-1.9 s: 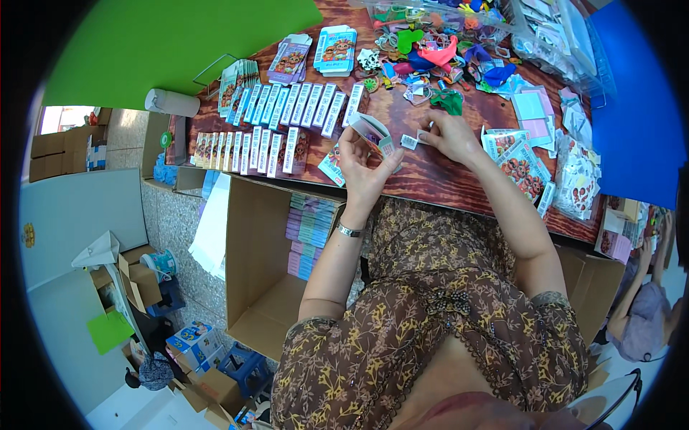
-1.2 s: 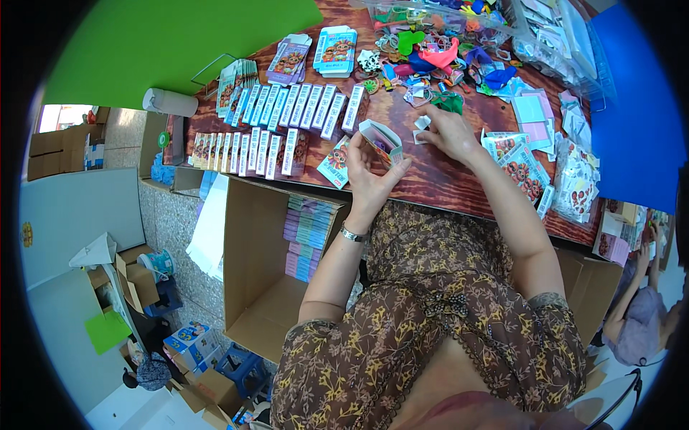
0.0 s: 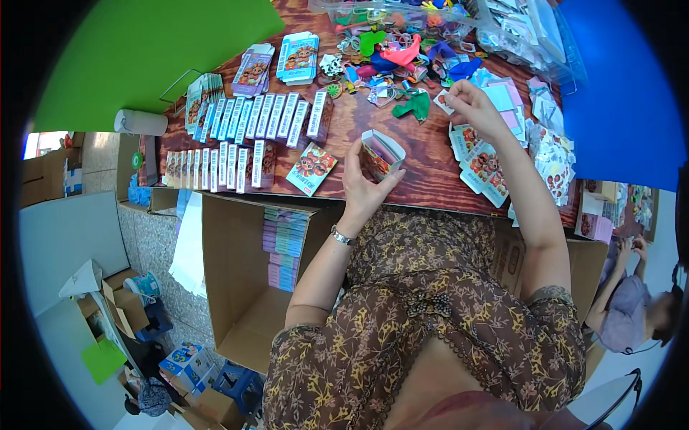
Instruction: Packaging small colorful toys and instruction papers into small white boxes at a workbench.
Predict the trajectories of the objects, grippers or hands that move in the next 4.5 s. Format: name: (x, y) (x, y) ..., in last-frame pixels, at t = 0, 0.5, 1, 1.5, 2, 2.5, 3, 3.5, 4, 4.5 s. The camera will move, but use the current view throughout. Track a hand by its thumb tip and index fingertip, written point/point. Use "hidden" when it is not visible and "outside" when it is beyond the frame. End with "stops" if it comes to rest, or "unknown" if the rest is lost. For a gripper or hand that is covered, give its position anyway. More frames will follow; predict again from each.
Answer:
small teal cartoon box: (380, 155) (403, 147) (399, 142) (387, 153) (400, 150) (405, 144) (410, 144) (408, 144) (409, 145) (411, 138)
small white square trinket: (444, 102) (404, 126) hidden hidden hidden hidden hidden hidden hidden hidden
small silvery packet: hidden hidden hidden hidden (523, 122) (428, 134) (420, 129) (411, 128) hidden hidden
left hand: (401, 173)/(366, 139) (410, 158)/(386, 126) (413, 159)/(382, 128) (410, 163)/(378, 133) (415, 162)/(385, 133) (418, 157)/(386, 129) stops
right hand: (443, 99)/(448, 101) (412, 135)/(415, 128) (423, 136)/(415, 103) (528, 122)/(527, 119) (526, 143)/(527, 141) (450, 137)/(449, 130) (431, 137)/(429, 122) (424, 139)/(425, 130) (411, 132)/(421, 123) (420, 112)/(424, 104)

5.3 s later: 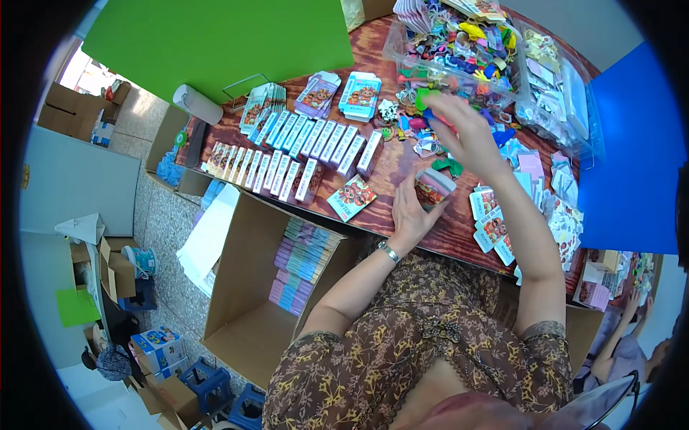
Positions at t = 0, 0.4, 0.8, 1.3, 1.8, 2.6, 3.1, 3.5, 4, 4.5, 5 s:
small teal cartoon box: (433, 188) (435, 184) (440, 196) (444, 198) (445, 198) (436, 197) (438, 197) (440, 201) (436, 195) (396, 190) (396, 192)
small teal cartoon box: (503, 220) (503, 220) (503, 220) (503, 220) (503, 220) (503, 220) (503, 220) (503, 220) (503, 220) (496, 227) (475, 222)
left hand: (445, 203)/(415, 169) (444, 197)/(417, 167) (436, 215)/(427, 192) (427, 207)/(431, 197) (428, 207)/(432, 197) (428, 205)/(421, 193) (431, 206)/(426, 192) (431, 207)/(434, 197) (436, 214)/(434, 190) (421, 203)/(434, 171) (463, 251)/(467, 189)
right hand: (436, 124)/(429, 101) (445, 194)/(451, 180) (450, 204)/(447, 188) (464, 186)/(456, 183) (457, 198)/(451, 188) (452, 204)/(446, 195) (449, 208)/(444, 198) (451, 212)/(447, 199) (446, 203)/(445, 193) (495, 227)/(483, 208) (473, 217)/(468, 194)

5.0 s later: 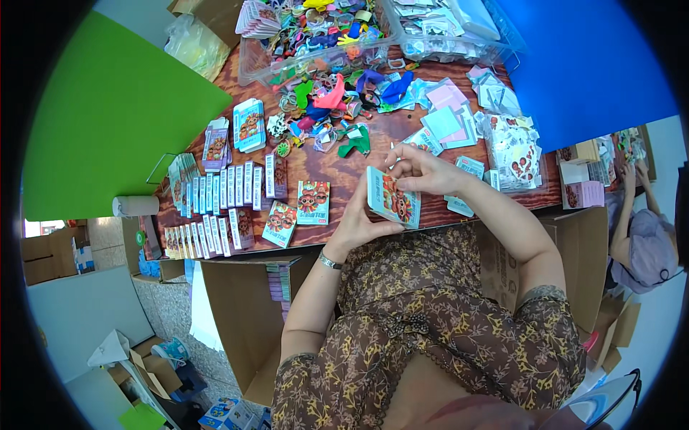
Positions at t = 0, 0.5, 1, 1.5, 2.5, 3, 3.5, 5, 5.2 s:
small teal cartoon box: (392, 198) (374, 186) (362, 167) (370, 169) (374, 181) (374, 180) (373, 176) (358, 190) (362, 187)
light blue flat packet: (441, 123) (439, 122) (385, 152) hidden hidden hidden hidden hidden hidden
left hand: (402, 227)/(379, 164) (379, 202)/(358, 162) (363, 187)/(341, 152) (365, 189)/(351, 157) (370, 194)/(347, 160) (375, 194)/(352, 160) (382, 191)/(356, 160) (377, 200)/(338, 176) (379, 199)/(341, 173)
right hand: (396, 190)/(381, 169) (457, 132)/(444, 107) (412, 143)/(407, 132) (383, 175)/(372, 158) (508, 167)/(513, 159) (505, 143)/(507, 146) (378, 169)/(376, 155) (336, 157)/(334, 150) (334, 142)/(331, 137)

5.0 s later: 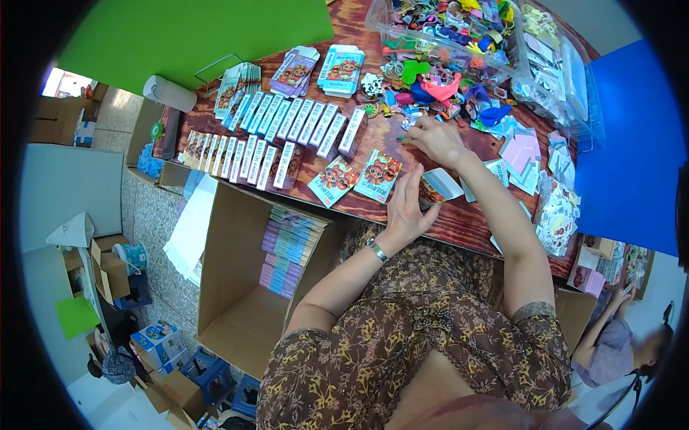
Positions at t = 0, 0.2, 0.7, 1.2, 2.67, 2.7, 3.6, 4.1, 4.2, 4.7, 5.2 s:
right hand: (412, 143)/(411, 136) (419, 129)/(418, 123) (451, 128)/(454, 119) (454, 128)/(462, 116) (453, 210)/(453, 193) (451, 208)/(452, 189) (453, 193)/(452, 182) (456, 176)/(451, 175) (454, 179)/(450, 174) (452, 196)/(443, 185) (453, 194)/(449, 185)

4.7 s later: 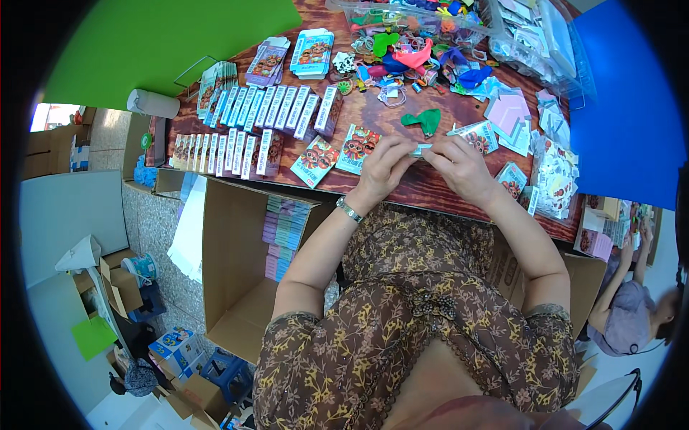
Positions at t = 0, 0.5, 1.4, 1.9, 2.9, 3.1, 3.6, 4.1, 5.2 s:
small teal cartoon box: (423, 150) (421, 155) (367, 162) stops
small teal cartoon box: (477, 138) (477, 138) (477, 138) (440, 156) (430, 160) stops
pink flat packet: (506, 112) (506, 112) (506, 112) (506, 112) (503, 106) (472, 132) (448, 150) hidden hidden
left hand: (411, 157)/(412, 145) (418, 166)/(419, 154) (374, 163)/(372, 137) (452, 185)/(431, 131) (434, 178)/(422, 136) (436, 170)/(419, 130) (437, 169)/(427, 132) stops
right hand: (438, 163)/(426, 152) (438, 162)/(433, 151) (429, 145)/(421, 119) (447, 187)/(442, 137) (517, 113)/(512, 101) (504, 144)/(505, 132) (466, 162)/(465, 151) (531, 168)/(537, 154) (559, 160)/(562, 157)

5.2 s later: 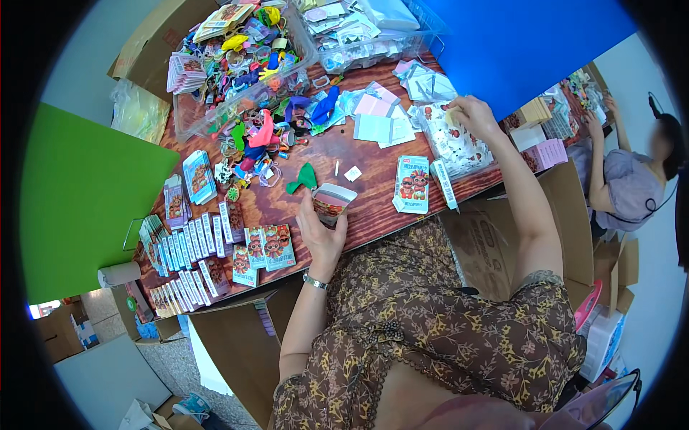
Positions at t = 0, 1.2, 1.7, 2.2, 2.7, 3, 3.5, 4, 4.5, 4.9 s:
small yellow-backed sticker: hidden hidden hidden hidden hidden hidden (451, 138) (428, 151) hidden hidden
right hand: (452, 114)/(453, 108) (461, 110)/(461, 105) (470, 117)/(465, 99) (469, 132)/(462, 127) (464, 125)/(460, 114) (451, 146)/(455, 137) (448, 142)/(453, 141) (416, 142)/(419, 139) (336, 202)/(324, 196) (355, 170)/(353, 161)

